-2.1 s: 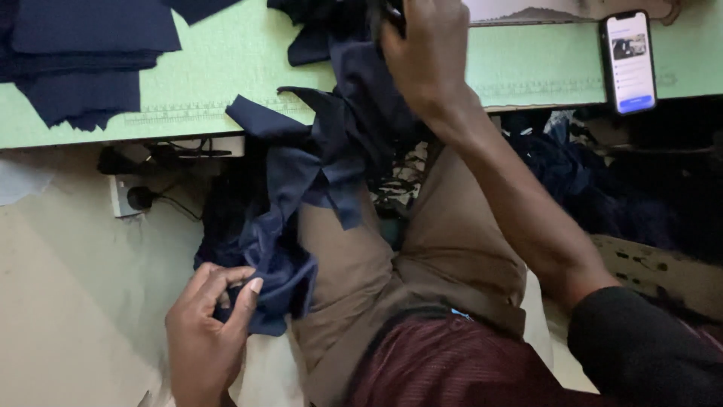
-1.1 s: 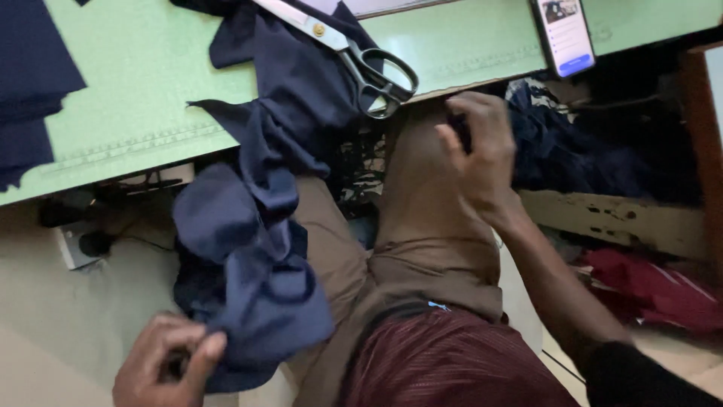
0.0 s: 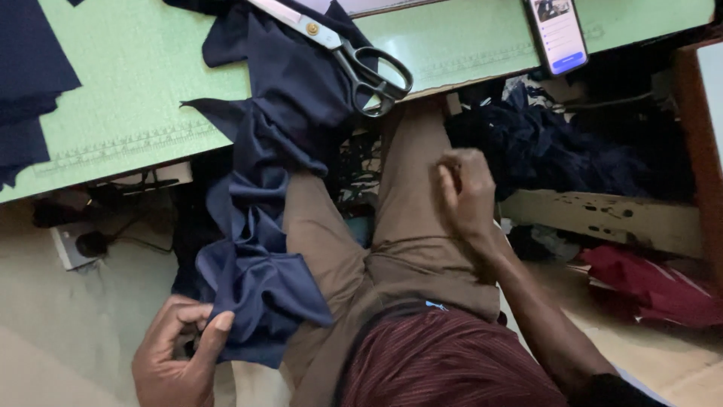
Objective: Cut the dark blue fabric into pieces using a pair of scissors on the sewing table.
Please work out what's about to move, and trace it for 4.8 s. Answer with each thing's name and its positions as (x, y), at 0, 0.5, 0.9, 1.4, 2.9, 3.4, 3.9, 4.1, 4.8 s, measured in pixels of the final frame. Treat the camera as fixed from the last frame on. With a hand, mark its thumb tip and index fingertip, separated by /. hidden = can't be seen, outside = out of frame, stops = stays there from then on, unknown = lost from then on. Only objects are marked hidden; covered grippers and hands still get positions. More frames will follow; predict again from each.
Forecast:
dark blue fabric: (262, 175) (258, 169) (262, 166) (262, 163) (236, 177) (243, 181) (225, 180) (205, 176) (187, 211)
large black-handled scissors: (324, 36) (324, 36) (324, 36) (324, 36) (324, 36) (302, 131) (280, 221) (272, 257) (257, 300)
left hand: (224, 310)/(216, 331) (223, 314)/(217, 332) (226, 308)/(222, 328) (223, 308)/(218, 325) (201, 311)/(208, 304) (206, 319)/(197, 302) (152, 323)/(136, 318) (110, 344)/(97, 342) (98, 348)/(94, 346)
right hand: (443, 165)/(445, 158) (570, 82)/(584, 50) (462, 158)/(464, 138) (476, 89)/(491, 57) (280, 159)/(262, 146) unknown

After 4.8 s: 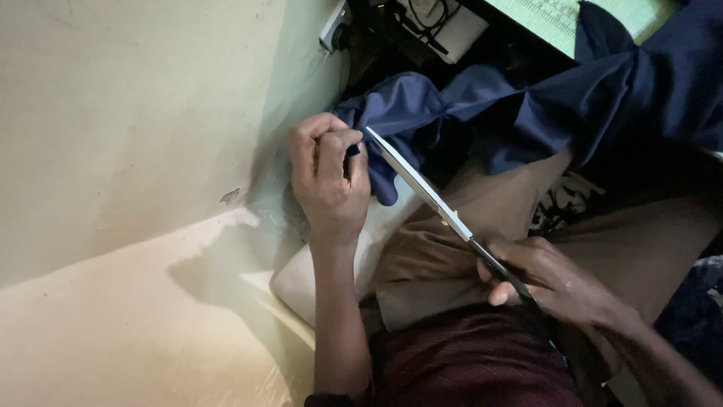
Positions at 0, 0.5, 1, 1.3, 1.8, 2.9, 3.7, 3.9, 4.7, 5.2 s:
dark blue fabric: (537, 119) (536, 115) (560, 106) (561, 107) (577, 110) (578, 106) (558, 105) (558, 105) (598, 96) (605, 101)
large black-handled scissors: (459, 227) (475, 225) (499, 233) (491, 241) (497, 246) (523, 251) (517, 233) (519, 230) (539, 237) (552, 244)
left hand: (345, 140)/(357, 139) (357, 128)/(361, 145) (413, 153)/(412, 153) (416, 144)/(419, 134) (423, 138)/(419, 148) (459, 139)/(459, 117) (418, 133)/(423, 139) (415, 131)/(418, 137) (480, 114)/(486, 109) (489, 123)/(498, 124)
right hand: (490, 297)/(492, 286) (504, 295)/(516, 293) (533, 295)/(522, 309) (534, 298)/(505, 318) (547, 319)/(507, 327) (562, 319)/(531, 334) (548, 306)/(548, 300) (550, 298)/(561, 302) (574, 310)/(538, 318) (599, 326)/(554, 331)

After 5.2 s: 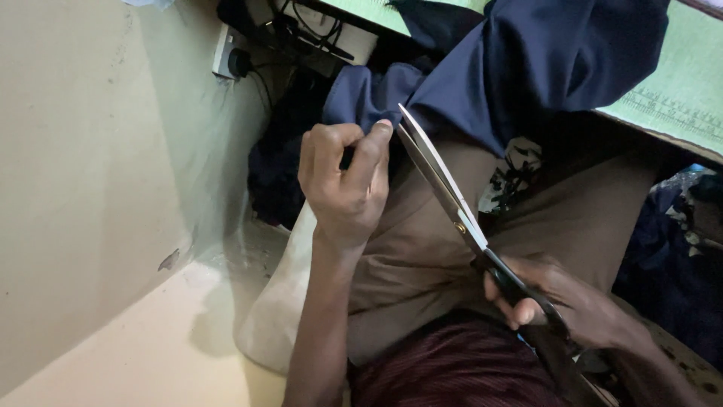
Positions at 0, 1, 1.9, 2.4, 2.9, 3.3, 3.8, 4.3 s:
dark blue fabric: (480, 79) (512, 67) (409, 142) (386, 144) (385, 137) (427, 113) (431, 122) (426, 126)
large black-handled scissors: (471, 231) (569, 212) (395, 237) (408, 229) (417, 228) (455, 210) (438, 227) (443, 232)
left hand: (380, 123)/(385, 125) (430, 119)/(422, 113) (255, 167)/(260, 171) (240, 173)/(255, 185) (257, 173)/(252, 174) (332, 151)/(319, 153) (340, 135)/(337, 136) (334, 134)/(336, 148)
right hand: (523, 309)/(497, 311) (600, 294)/(560, 299) (436, 304)/(442, 300) (446, 300)/(460, 289) (455, 292)/(475, 290) (493, 277)/(494, 291) (484, 289)/(467, 302) (477, 303)/(479, 305)

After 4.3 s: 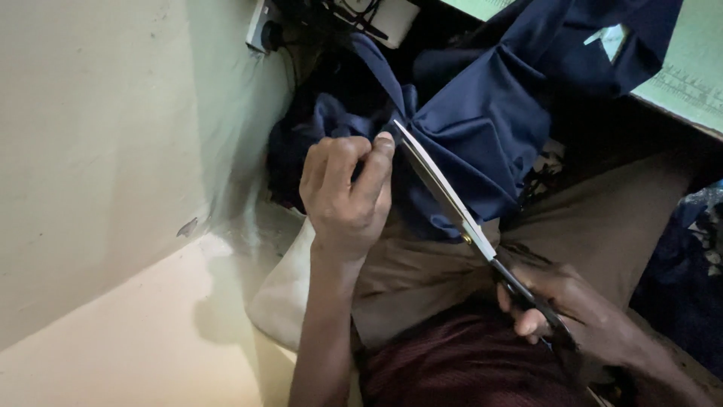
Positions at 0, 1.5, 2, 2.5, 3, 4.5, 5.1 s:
dark blue fabric: (480, 130) (461, 120) (474, 104) (511, 85) (501, 115) (484, 104) (494, 179)
large black-handled scissors: (478, 241) (501, 209) (533, 219) (542, 204) (528, 258) (550, 228) (643, 233)
left hand: (380, 132)/(381, 147) (360, 121)/(363, 156) (393, 124)/(379, 126) (477, 66)/(475, 60) (421, 155)/(418, 151) (446, 116)/(444, 108) (407, 232)/(404, 221)
right hand: (513, 319)/(509, 319) (565, 266)/(533, 239) (569, 294)/(575, 296) (570, 283)/(550, 291) (585, 340)/(546, 332) (571, 305)/(563, 315) (634, 325)/(601, 320)

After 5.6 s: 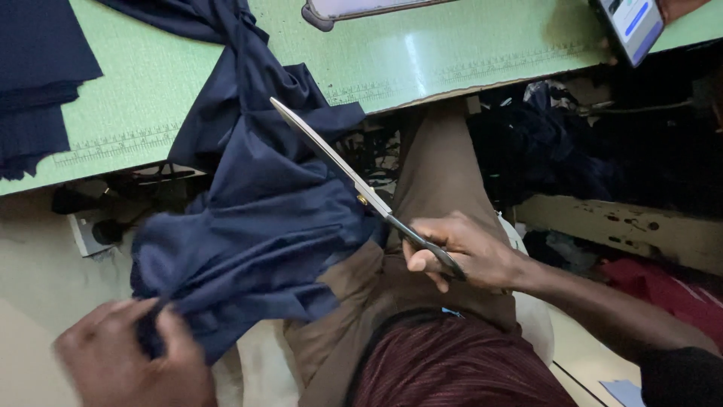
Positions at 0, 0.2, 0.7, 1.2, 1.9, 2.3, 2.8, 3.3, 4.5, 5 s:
dark blue fabric: (260, 181) (263, 184) (268, 177) (233, 172) (238, 173) (236, 175) (242, 177) (254, 172) stops
large black-handled scissors: (374, 200) (373, 210) (396, 83) (387, 58) (381, 60) (379, 61) (381, 59) (385, 65) stops
left hand: (163, 312)/(154, 305) (194, 297)/(183, 296) (196, 298)/(184, 297) (116, 337)/(97, 343) (163, 319)/(156, 314) (191, 309)/(175, 312) (198, 320)/(190, 326) (227, 307)/(214, 309) (222, 309)/(212, 315) (224, 313)/(213, 316)
right hand: (405, 264)/(418, 269) (405, 271)/(417, 274) (404, 148)/(435, 134) (425, 108)/(430, 75) (425, 107)/(434, 76) (423, 106)/(432, 76) (424, 107)/(432, 76) (605, 92)/(649, 67) (619, 111)/(630, 100) (619, 107)/(621, 116)

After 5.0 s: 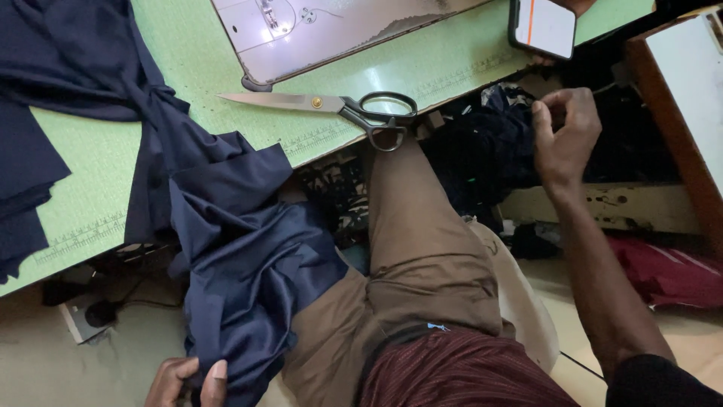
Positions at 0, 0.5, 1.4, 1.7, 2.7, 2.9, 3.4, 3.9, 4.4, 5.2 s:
left hand: (219, 363)/(209, 368) (220, 362)/(213, 363) (223, 366)/(211, 368) (221, 363)/(215, 367) (222, 363)/(218, 365) (221, 365)/(216, 364) (221, 364)/(217, 365) (223, 359)/(219, 362) (224, 358)/(220, 352) (228, 360)/(227, 358)
right hand: (541, 100)/(544, 107) (542, 97)/(552, 102) (532, 53)/outside (519, 52)/outside (527, 50)/(582, 6) (530, 53)/(588, 13) (543, 61)/(572, 30) (531, 50)/(569, 18) (368, 269)/(369, 263) (545, 33)/outside

